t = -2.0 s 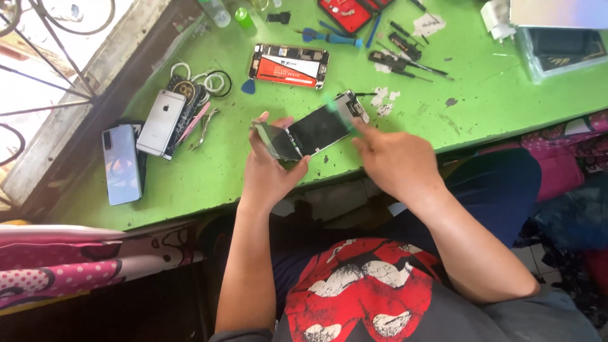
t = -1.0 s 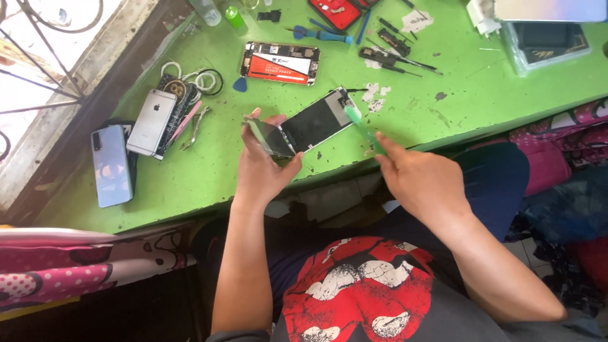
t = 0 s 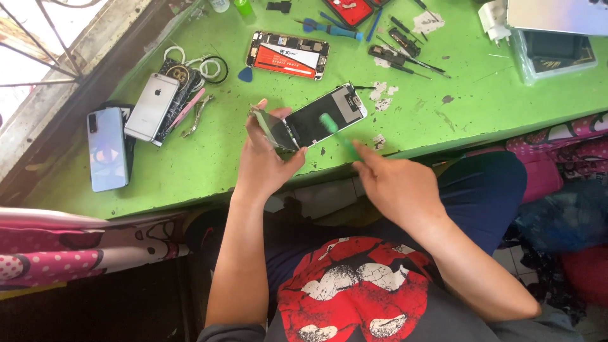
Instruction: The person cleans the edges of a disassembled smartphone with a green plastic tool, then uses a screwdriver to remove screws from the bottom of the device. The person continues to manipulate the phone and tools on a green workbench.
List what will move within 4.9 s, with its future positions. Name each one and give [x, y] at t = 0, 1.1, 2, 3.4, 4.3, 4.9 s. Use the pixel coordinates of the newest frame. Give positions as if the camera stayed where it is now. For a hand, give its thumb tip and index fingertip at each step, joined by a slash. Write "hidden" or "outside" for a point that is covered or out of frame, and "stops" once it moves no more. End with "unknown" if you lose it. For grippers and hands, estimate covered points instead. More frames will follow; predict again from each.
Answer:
thin metal display backplate: [275, 130] [329, 115] [325, 120] stops
green plastic toothbrush: [344, 141] [401, 89] [403, 88] [407, 92] stops
left hand: [301, 150]/[263, 106] [311, 147]/[307, 95] [307, 150]/[279, 94] [306, 147]/[285, 108] [305, 144]/[274, 100] [304, 142]/[275, 99]
right hand: [362, 168]/[356, 148] [415, 98]/[418, 87] [417, 98]/[419, 91] [359, 130]/[366, 114] stops

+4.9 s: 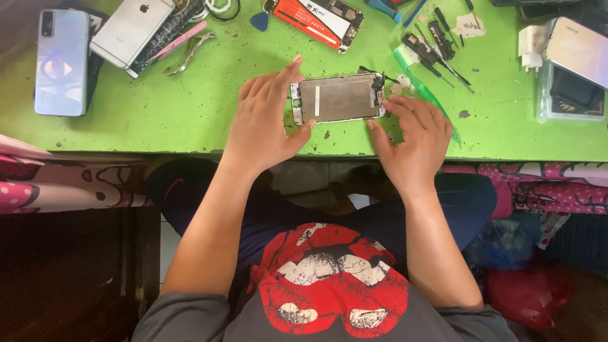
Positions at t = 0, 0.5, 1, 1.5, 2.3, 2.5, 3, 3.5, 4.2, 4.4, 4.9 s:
white-framed phone display assembly: [338, 99] [338, 99] [358, 97] [367, 93] [364, 93] [363, 92] [364, 93] [327, 103] stops
thin metal display backplate: [337, 99] [337, 99] [356, 98] [363, 93] [359, 93] [356, 92] [359, 94] [370, 94] [320, 57] [311, 58] [315, 4]
left hand: [312, 119]/[296, 60] [314, 120]/[309, 73] [346, 121]/[351, 79] [349, 119]/[358, 67] [344, 119]/[357, 65] [342, 119]/[355, 65] [354, 117]/[360, 58] [355, 118]/[367, 53] [283, 54]/outside [273, 68]/outside [252, 74]/[172, 24]
right hand: [371, 119]/[383, 105] [374, 118]/[381, 106] [375, 122]/[385, 109] [374, 122]/[384, 106] [363, 120]/[377, 109] [363, 118]/[378, 107] [365, 117]/[376, 102] [364, 117]/[378, 99] [337, 127]/[377, 60] [329, 118]/[375, 36] [345, 47]/outside

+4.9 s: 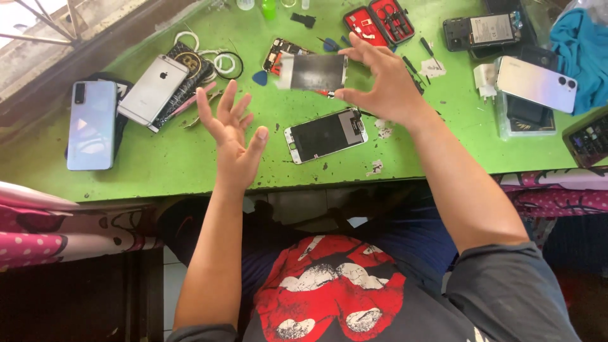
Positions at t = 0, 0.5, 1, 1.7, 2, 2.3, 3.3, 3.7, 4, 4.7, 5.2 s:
white-framed phone display assembly: [326, 136] [326, 136] [332, 136] [338, 130] [320, 86] [292, 102] [306, 98] [307, 96] [309, 88] stops
thin metal display backplate: [313, 72] [305, 70] [334, 70] stops
green plastic toothbrush: [410, 127] [410, 127] [410, 127] [410, 127] [410, 127] [410, 127] [410, 127] [410, 127] [410, 127] [467, 103] [457, 109]
left hand: [263, 124]/[200, 92] [263, 120]/[209, 84] [317, 162]/[311, 121] [319, 152]/[329, 109] [310, 138]/[305, 137] [311, 118]/[318, 102] [315, 116]/[314, 98] [327, 123]/[304, 95] [335, 132]/[306, 91] [338, 142]/[313, 94] [343, 136]/[308, 92]
right hand: [336, 95]/[351, 32] [331, 87]/[332, 30] [378, 124]/[378, 120] [367, 131]/[366, 131] [355, 113]/[351, 113] [348, 136]/[360, 112] [346, 140]/[349, 145] [345, 141]/[351, 146] [373, 126]/[386, 144] [466, 119]/[475, 114] [409, 104]/[410, 100]

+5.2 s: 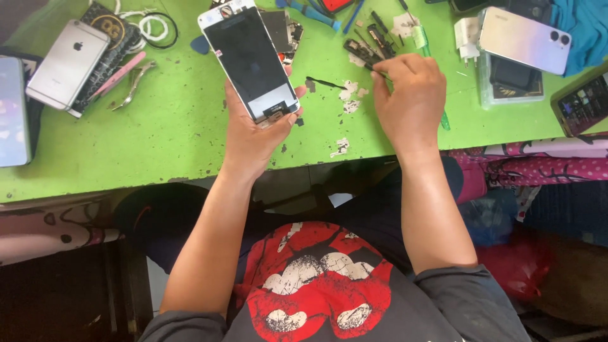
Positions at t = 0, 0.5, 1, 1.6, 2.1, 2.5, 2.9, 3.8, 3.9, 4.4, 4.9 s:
white-framed phone display assembly: [249, 59] [245, 59] [246, 55] [249, 57] [249, 53] [240, 55] [232, 58] [234, 64] [234, 63] [228, 68] [232, 70]
blue precision screwdriver: [313, 13] [313, 13] [315, 9] outside [307, 86] [284, 102] [286, 87] [274, 107] [291, 99] [265, 116] [248, 117]
left hand: [294, 116]/[248, 61] [290, 112]/[235, 62] [291, 105]/[242, 59] [295, 110]/[253, 56] [296, 114]/[250, 54] [296, 118]/[230, 60] [288, 111]/[222, 65] [291, 115]/[213, 68] [281, 115]/[213, 70] [210, 112]/[206, 64] [215, 112]/[208, 64]
right hand: [377, 72]/[377, 66] [354, 56]/[361, 45] [331, 18]/[335, 12] [385, 7]/outside [325, 92]/[392, 64] [315, 100]/[390, 76] [340, 85]/[394, 70] [325, 97]/[377, 88] [338, 89]/[397, 82] [326, 106]/[380, 101] [309, 114]/[357, 109]

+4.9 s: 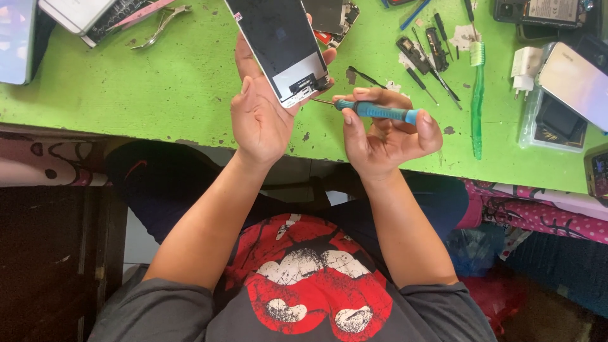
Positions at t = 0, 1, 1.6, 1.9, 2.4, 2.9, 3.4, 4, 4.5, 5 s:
white-framed phone display assembly: [276, 37] [279, 43] [268, 43] [263, 45] [266, 45] [270, 40] [271, 40] stops
blue precision screwdriver: [374, 110] [358, 103] [351, 80] [348, 86] [347, 85] [350, 81] [343, 91] [350, 83] [347, 86] [354, 85]
left hand: [248, 80]/[249, 24] [257, 82]/[256, 23] [261, 60]/[297, 42] [256, 60]/[292, 42] [256, 59]/[295, 41] [252, 57]/[292, 37] [236, 63]/[296, 35] [236, 64]/[292, 31] [237, 64]/[291, 34] [239, 66]/[292, 37]
right hand: [351, 108]/[417, 118] [337, 105]/[389, 107] [354, 86]/[383, 67] [349, 89]/[379, 79] [353, 90]/[379, 66] [347, 87]/[376, 69] [337, 99]/[368, 78] [345, 94]/[379, 63] [344, 95]/[379, 69] [337, 95]/[388, 62]

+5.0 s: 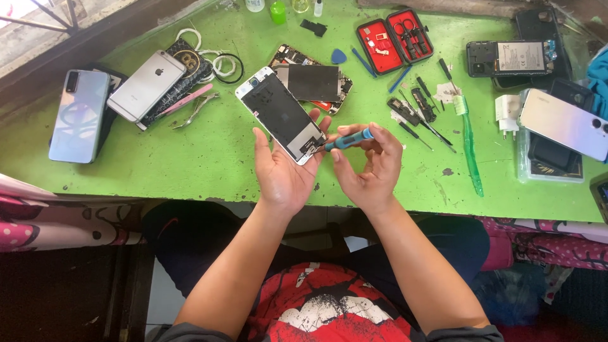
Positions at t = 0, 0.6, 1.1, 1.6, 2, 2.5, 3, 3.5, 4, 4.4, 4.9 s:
white-framed phone display assembly: [280, 115] [280, 116] [281, 116] [282, 115] [300, 120] [322, 117] [321, 116] [327, 121] stops
blue precision screwdriver: [348, 141] [355, 139] [387, 113] [402, 107] [404, 107] [398, 107] [411, 114] [365, 137] [362, 136] [365, 129] [393, 17]
left hand: [255, 133]/[296, 108] [257, 132]/[296, 108] [262, 130]/[296, 108] [290, 132]/[294, 116] [308, 136]/[290, 113] [331, 128]/[335, 121] [329, 132]/[334, 130] [340, 136]/[346, 136] [338, 137]/[347, 136] [335, 140]/[345, 134] [344, 137]/[349, 132]
right hand: [335, 149]/[372, 122] [343, 145]/[385, 121] [380, 119]/[424, 96] [398, 110]/[438, 96] [402, 109]/[439, 97] [393, 110]/[433, 96] [404, 114]/[441, 90] [349, 139]/[348, 131] [354, 133]/[353, 131] [363, 127]/[358, 123] [390, 21]/[393, 26]

